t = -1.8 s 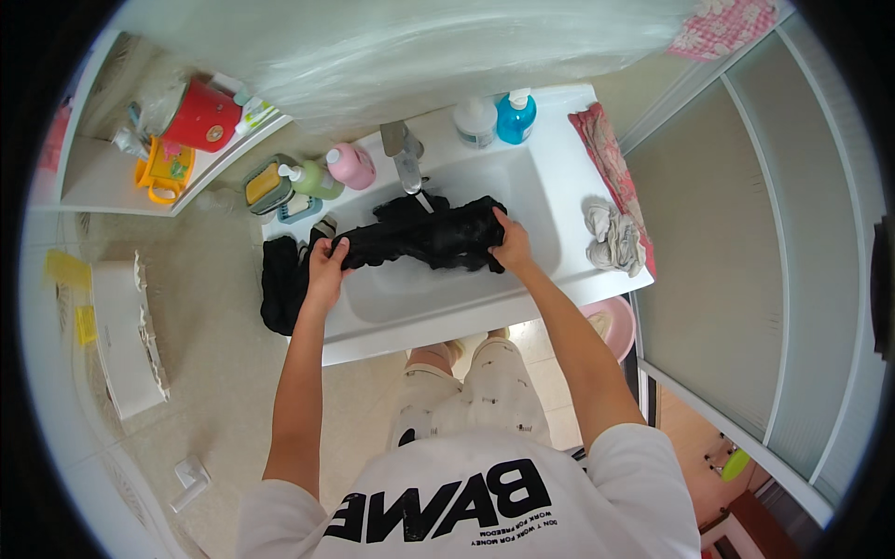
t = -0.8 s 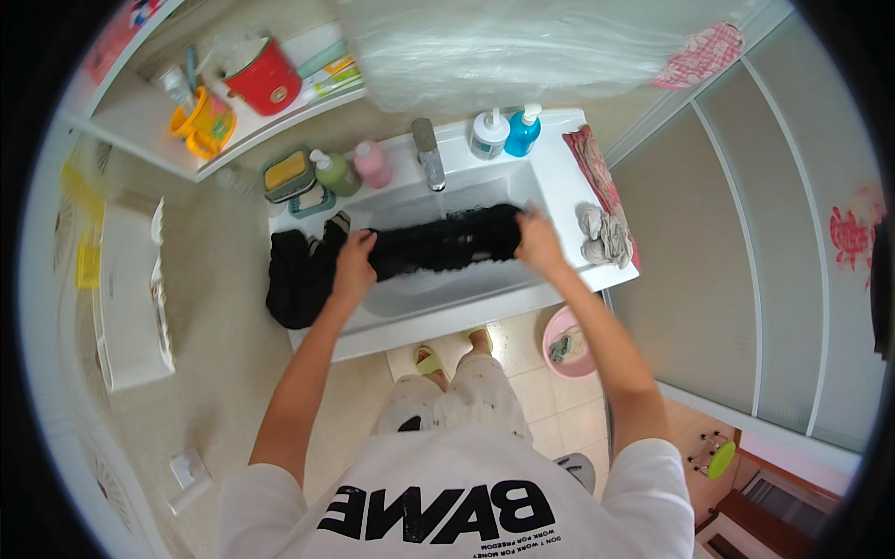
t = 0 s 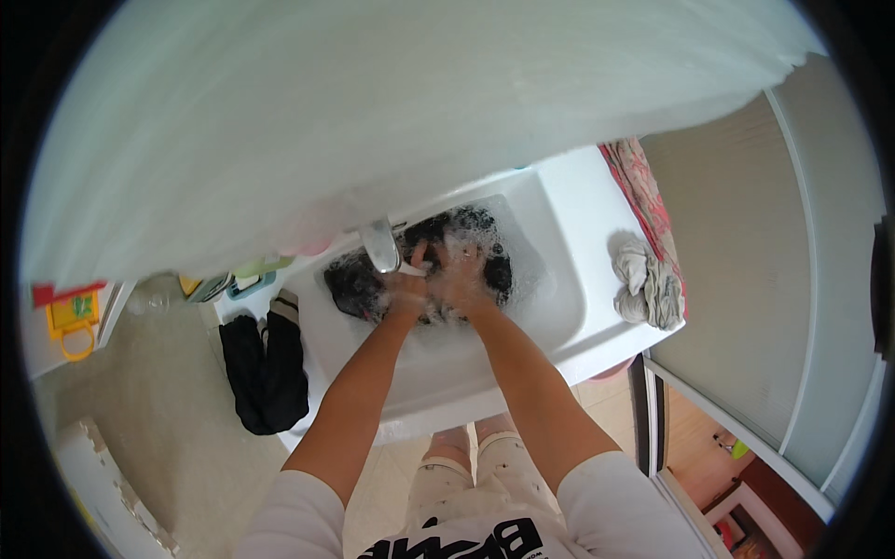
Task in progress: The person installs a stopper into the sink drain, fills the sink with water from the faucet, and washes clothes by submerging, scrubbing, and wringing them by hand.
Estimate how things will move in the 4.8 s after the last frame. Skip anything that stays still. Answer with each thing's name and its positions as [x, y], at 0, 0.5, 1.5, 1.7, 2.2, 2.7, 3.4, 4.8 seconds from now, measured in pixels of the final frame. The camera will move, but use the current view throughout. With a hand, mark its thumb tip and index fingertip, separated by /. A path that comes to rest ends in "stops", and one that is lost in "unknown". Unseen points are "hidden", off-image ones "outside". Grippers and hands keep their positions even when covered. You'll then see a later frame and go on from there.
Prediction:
black underwear: [427, 266] [413, 315] [417, 314] [432, 310] [433, 268] [406, 289] [374, 342] [414, 285]
left hand: [422, 271]/[419, 245] [337, 341]/[330, 325] [342, 311]/[332, 288] [420, 312]/[402, 279] [418, 278]/[392, 263] [300, 287]/[317, 276] [172, 291]/[176, 255] [345, 289]/[350, 270]
right hand: [429, 276]/[436, 244] [510, 315]/[497, 299] [501, 322]/[481, 277] [455, 324]/[446, 279] [440, 282]/[448, 248] [512, 299]/[501, 262] [613, 286]/[584, 256] [494, 295]/[490, 266]

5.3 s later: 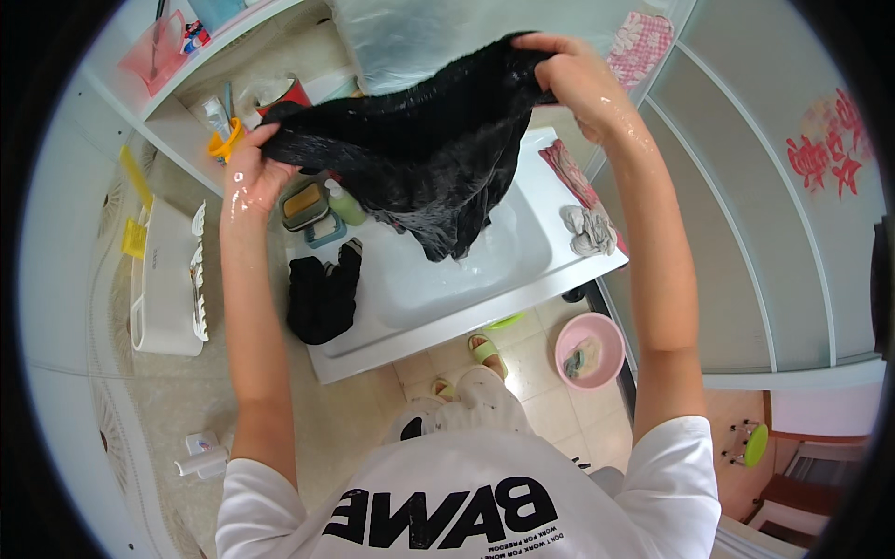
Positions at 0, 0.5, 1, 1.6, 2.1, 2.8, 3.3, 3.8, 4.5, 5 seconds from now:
black underwear: [427, 147] [450, 259] [453, 261] [444, 249] [421, 146] [459, 259] [456, 253] [459, 242] [443, 182] [434, 233]
left hand: [279, 126]/[293, 115] [418, 267]/[413, 242] [436, 256]/[423, 263] [397, 251]/[396, 234] [262, 125]/[284, 113] [444, 272]/[432, 252] [440, 253]/[436, 244] [414, 199]/[424, 164] [326, 176]/[334, 167] [385, 229]/[377, 216]
right hand: [543, 85]/[514, 50] [479, 260]/[476, 235] [453, 264]/[453, 248] [474, 259]/[470, 240] [556, 91]/[525, 48] [458, 266]/[450, 250] [444, 259]/[448, 244] [464, 263]/[461, 236] [526, 138]/[498, 106] [498, 227]/[492, 191]

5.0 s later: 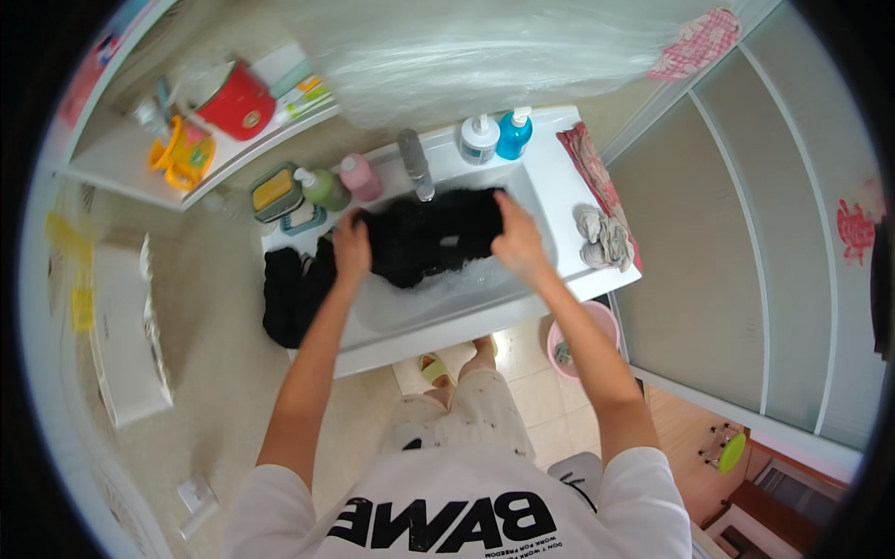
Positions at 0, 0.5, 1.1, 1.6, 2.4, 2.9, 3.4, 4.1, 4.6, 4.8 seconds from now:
black underwear: [429, 235] [444, 248] [450, 240] [419, 199] [437, 259] [406, 259] [409, 257] [405, 245] [423, 246] [412, 251]
left hand: [373, 224]/[365, 207] [442, 262]/[435, 237] [403, 240]/[406, 225] [231, 167]/[257, 143] [434, 271]/[447, 293] [411, 262]/[427, 254] [434, 249]/[439, 250] [413, 238]/[436, 247] [423, 245]/[445, 248] [410, 254]/[423, 269]
right hand: [504, 237]/[502, 192] [460, 261]/[455, 229] [485, 249]/[476, 226] [590, 123]/[565, 85] [482, 241]/[498, 217] [424, 272]/[434, 270] [463, 267]/[468, 236] [398, 274]/[411, 262] [454, 258]/[485, 245] [441, 279]/[459, 245]

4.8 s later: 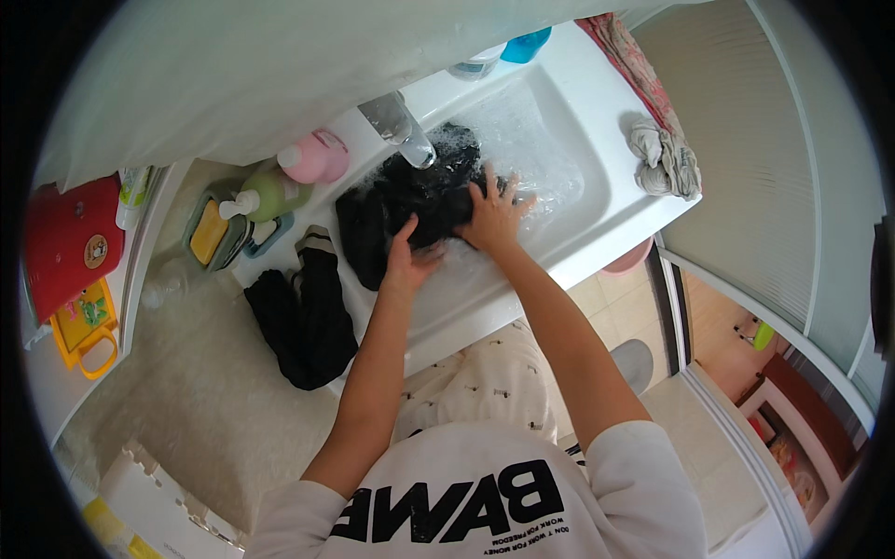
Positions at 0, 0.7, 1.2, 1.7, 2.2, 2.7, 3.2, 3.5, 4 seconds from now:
black underwear: [408, 205] [420, 202] [419, 214] [418, 231] [453, 204] [422, 227] [449, 229] [461, 210] [453, 176]
left hand: [408, 212]/[428, 219] [409, 210]/[427, 203] [398, 234]/[409, 234] [384, 202]/[402, 194] [401, 212]/[385, 186] [380, 189]/[399, 183] [413, 220]/[410, 208] [484, 236]/[464, 193] [468, 202]/[450, 165]
right hand: [456, 229]/[466, 181] [426, 229]/[442, 211] [423, 223]/[445, 156] [384, 278]/[401, 274] [481, 184]/[516, 162] [408, 231]/[405, 206] [449, 194]/[460, 175] [463, 205]/[466, 172] [442, 192]/[450, 152]

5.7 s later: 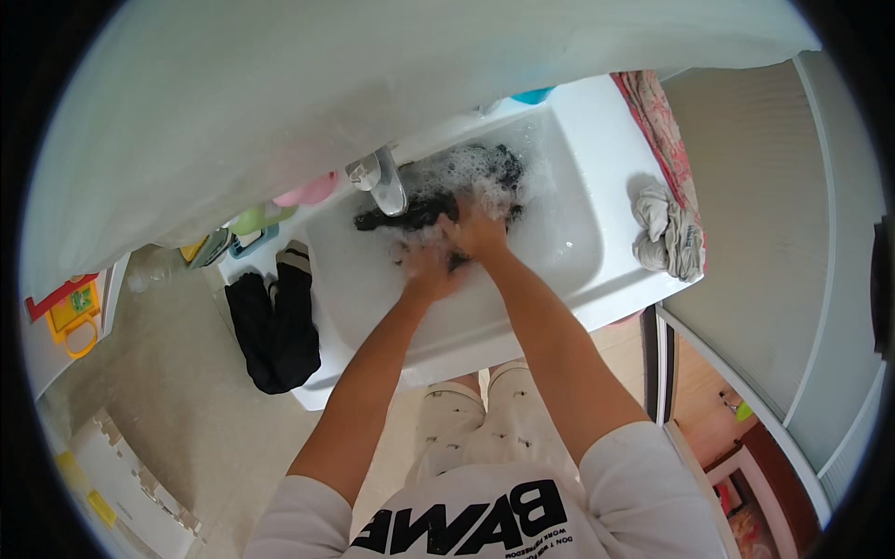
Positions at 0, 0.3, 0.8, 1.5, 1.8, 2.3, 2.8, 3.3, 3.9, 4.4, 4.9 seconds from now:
black underwear: [441, 207] [425, 210] [391, 267] [450, 223] [445, 205] [429, 219] [363, 275] [360, 321] [399, 389] [405, 292] [425, 245]
left hand: [463, 275]/[455, 242] [421, 253]/[414, 238] [354, 246]/[388, 233] [468, 270]/[442, 219] [462, 255]/[424, 211] [364, 240]/[360, 231] [285, 348]/[268, 343] [333, 323]/[280, 305] [412, 271]/[376, 228] [278, 304]/[274, 279] [424, 265]/[401, 227]
right hand: [441, 225]/[458, 193] [427, 223]/[432, 178] [355, 314]/[358, 295] [462, 231]/[442, 199] [451, 221]/[440, 193] [500, 226]/[501, 216] [399, 271]/[397, 240] [357, 339]/[363, 279] unknown

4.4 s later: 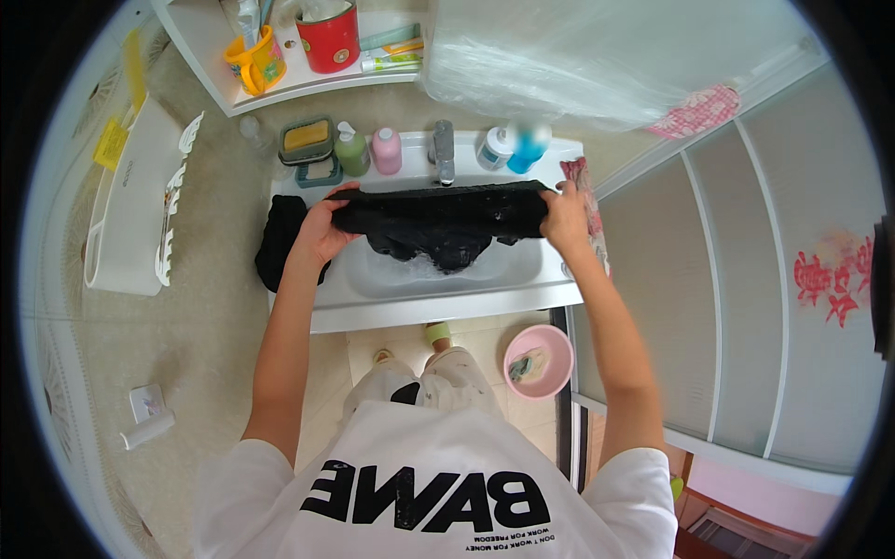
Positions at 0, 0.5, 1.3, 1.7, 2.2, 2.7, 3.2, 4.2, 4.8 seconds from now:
black underwear: [441, 221] [422, 248] [432, 224] [440, 152] [403, 220] [422, 253] [425, 242] [437, 226] [422, 247]
left hand: [348, 204]/[357, 188] [417, 261]/[412, 230] [372, 197]/[381, 194] [288, 79]/[308, 68] [338, 203]/[337, 197] [422, 264]/[412, 243] [384, 240]/[398, 227] [362, 234]/[373, 220] [410, 255]/[411, 239]
right hand: [551, 216]/[544, 198] [434, 261]/[445, 251] [480, 233]/[491, 220] [535, 118]/[554, 99] [488, 227]/[478, 197] [426, 265]/[431, 246] [468, 263]/[459, 253] [504, 251]/[499, 207] [426, 260]/[430, 235]

